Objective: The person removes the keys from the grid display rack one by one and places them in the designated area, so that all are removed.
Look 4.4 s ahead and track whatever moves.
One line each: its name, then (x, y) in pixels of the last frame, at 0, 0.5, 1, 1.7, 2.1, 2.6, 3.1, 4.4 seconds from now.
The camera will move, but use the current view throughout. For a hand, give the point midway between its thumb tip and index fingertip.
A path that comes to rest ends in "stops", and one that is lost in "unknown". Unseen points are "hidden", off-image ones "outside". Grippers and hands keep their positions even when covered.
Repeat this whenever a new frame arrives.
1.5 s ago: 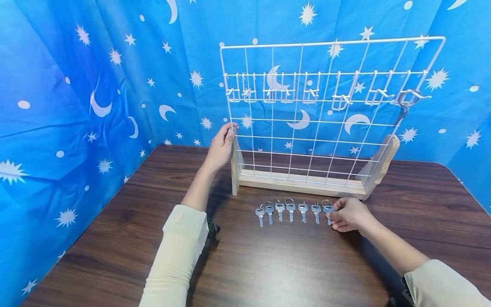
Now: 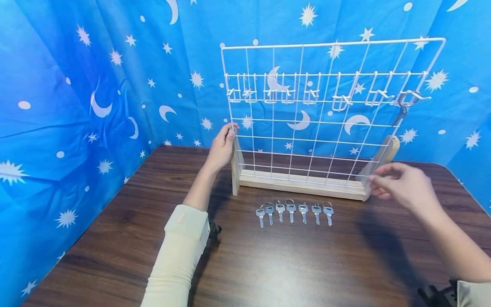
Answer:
silver key with ring: (404, 111) (404, 111) (404, 111) (411, 111) (413, 115) (422, 118) (431, 112) (397, 161)
right hand: (374, 174) (406, 126) (399, 112) (408, 112) (411, 115) (421, 117) (429, 113) (398, 160)

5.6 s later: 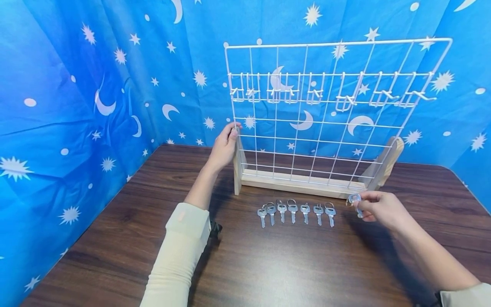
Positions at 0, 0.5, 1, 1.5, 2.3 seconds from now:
silver key with ring: (355, 202) (348, 210) (349, 212) stops
right hand: (356, 202) (349, 208) (351, 211) (351, 214) (352, 217)

